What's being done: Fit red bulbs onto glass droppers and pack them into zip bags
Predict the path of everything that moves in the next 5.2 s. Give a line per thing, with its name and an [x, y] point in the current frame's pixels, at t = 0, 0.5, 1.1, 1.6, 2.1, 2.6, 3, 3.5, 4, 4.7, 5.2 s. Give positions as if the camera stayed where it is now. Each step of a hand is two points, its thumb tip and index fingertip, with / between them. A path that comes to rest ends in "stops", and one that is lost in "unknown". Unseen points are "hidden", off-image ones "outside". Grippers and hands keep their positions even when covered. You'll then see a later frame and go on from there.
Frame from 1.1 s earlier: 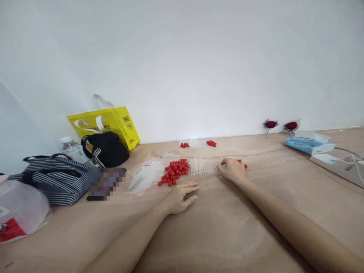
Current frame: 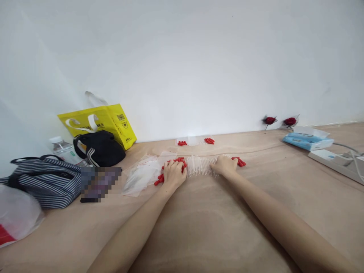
red rubber bulb: hidden [193, 174] [197, 186] [195, 182] [194, 184] [198, 188] [200, 189] [199, 188] [198, 189] [238, 151] [242, 155]
glass dropper tube: hidden [215, 166] [213, 179] [208, 183] [206, 185] [208, 188] [208, 189] [209, 188] [209, 188] [244, 158] [247, 163]
left hand: [185, 169]/[185, 170] [190, 177]/[193, 176] [201, 190]/[202, 186] [197, 185]/[199, 185] [198, 185]/[201, 187] [201, 189]/[202, 191] [203, 191]/[203, 194] [204, 192]/[205, 190] [204, 190]/[203, 193] [199, 190]/[201, 181] [200, 189]/[202, 183]
right hand: [214, 165]/[218, 165] [214, 162]/[217, 168] [217, 181]/[216, 183] [213, 187]/[209, 187] [211, 190]/[208, 190] [214, 188]/[209, 190] [213, 189]/[209, 192] [213, 186]/[210, 189] [212, 188]/[208, 190] [243, 157]/[243, 158] [240, 160]/[238, 159]

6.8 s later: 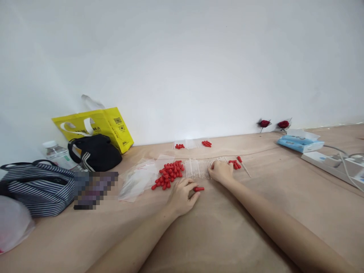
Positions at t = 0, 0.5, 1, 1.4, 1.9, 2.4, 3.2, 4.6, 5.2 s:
red rubber bulb: [198, 189] [198, 189] [198, 185] [196, 184] [197, 191] [199, 193] [199, 190] [237, 157] hidden
glass dropper tube: hidden [211, 168] [208, 182] [207, 186] [206, 192] [206, 193] [209, 189] [243, 163] hidden
left hand: [198, 193]/[200, 187] [201, 191]/[200, 193] [199, 188]/[201, 185] [198, 186]/[200, 186] [200, 190]/[199, 193] [203, 194]/[202, 198] [202, 192]/[202, 192] stops
right hand: [211, 168]/[213, 170] [211, 166]/[214, 169] [219, 189]/[209, 183] [216, 191]/[206, 185] [215, 194]/[204, 190] [215, 194]/[204, 192] [215, 190]/[208, 189] [243, 163]/[243, 163] [234, 164]/[231, 163]

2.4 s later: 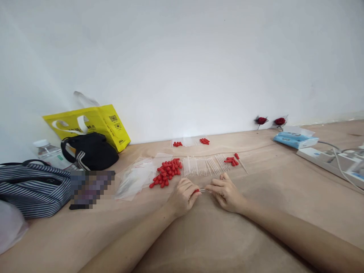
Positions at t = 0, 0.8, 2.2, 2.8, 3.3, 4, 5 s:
red rubber bulb: [196, 191] [197, 188] [234, 154] hidden hidden [235, 155] [235, 155]
glass dropper tube: [204, 190] [206, 186] [240, 161] hidden hidden [242, 166] [242, 166]
red rubber bulb: hidden hidden hidden hidden [225, 159] [220, 184] [216, 184]
left hand: [201, 192]/[200, 195] [199, 189]/[199, 189] [196, 189]/[197, 185] [195, 189]/[198, 188] [196, 189]/[198, 188] [197, 163]/[194, 162] [198, 184]/[200, 184]
right hand: [212, 191]/[202, 190] [213, 187]/[205, 187] [240, 160]/[240, 161] [232, 161]/[229, 161] [225, 161]/[223, 161] [216, 188]/[212, 183] [217, 187]/[214, 186]

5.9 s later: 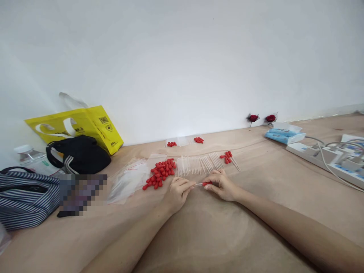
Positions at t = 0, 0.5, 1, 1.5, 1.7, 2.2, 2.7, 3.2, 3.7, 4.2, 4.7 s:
red rubber bulb: [206, 184] [206, 186] [205, 189] [205, 186] [203, 178] [209, 163] [233, 151] hidden hidden hidden hidden
glass dropper tube: [197, 184] [198, 187] [197, 190] [197, 187] [194, 183] [203, 176] [236, 159] hidden hidden hidden hidden
left hand: [193, 186]/[197, 185] [193, 188]/[198, 187] [193, 191]/[200, 189] [195, 189]/[200, 188] [192, 186]/[196, 183] [194, 188]/[193, 172] [194, 189]/[196, 182] [195, 190]/[197, 186] stops
right hand: [204, 187]/[202, 188] [204, 189]/[203, 191] [203, 193]/[202, 192] [202, 190]/[201, 191] [205, 185]/[203, 174] [205, 167]/[202, 163] [233, 154]/[234, 156] [224, 156]/[223, 154] [216, 154]/[215, 157] [219, 160]/[218, 162] [219, 159]/[218, 160]

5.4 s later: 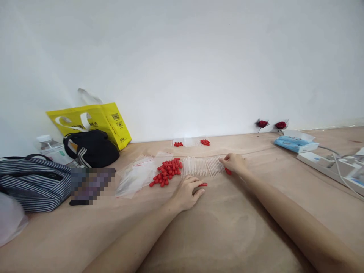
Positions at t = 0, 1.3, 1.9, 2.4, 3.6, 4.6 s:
red rubber bulb: [203, 184] [197, 180] [199, 185] [201, 187] [197, 185] [217, 153]
glass dropper tube: [221, 163] [207, 180] [206, 185] [206, 188] [206, 186] [225, 160]
left hand: [204, 190]/[208, 185] [198, 183]/[200, 183] [199, 186]/[200, 189] [199, 188]/[201, 193] [199, 187]/[200, 190] [197, 186]/[194, 170]
right hand: [221, 159]/[225, 163] [212, 185]/[207, 183] [210, 189]/[203, 188] [209, 190]/[204, 191] [207, 186]/[204, 189] [226, 163]/[224, 163]

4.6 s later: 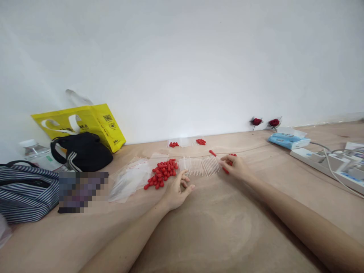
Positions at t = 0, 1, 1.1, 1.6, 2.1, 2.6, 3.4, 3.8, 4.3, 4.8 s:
red rubber bulb: [212, 152] [225, 156] stops
glass dropper tube: [221, 160] [231, 162] [231, 162] [231, 164] stops
red rubber bulb: [228, 163] [228, 163] [228, 163] [224, 164] [194, 189] [191, 189] [188, 181] [187, 179] [186, 183] [184, 187]
glass dropper tube: hidden hidden hidden hidden hidden [215, 162] [206, 174] [202, 181] [201, 183] [199, 184]
left hand: [192, 187]/[189, 171] [193, 189]/[193, 181] [193, 189]/[193, 182] [194, 190]/[194, 185] [194, 191]/[198, 181] [190, 191]/[189, 190] [188, 183]/[187, 178] [189, 182]/[189, 179] [192, 184]/[194, 181] [193, 185]/[195, 185]
right hand: [222, 162]/[220, 162] [229, 161]/[232, 162] [229, 162]/[232, 162] [225, 161]/[229, 169] [197, 186]/[202, 192] [215, 159]/[219, 165] [209, 176]/[210, 179] [207, 184]/[207, 185] [205, 186]/[205, 187] [203, 189]/[204, 190]

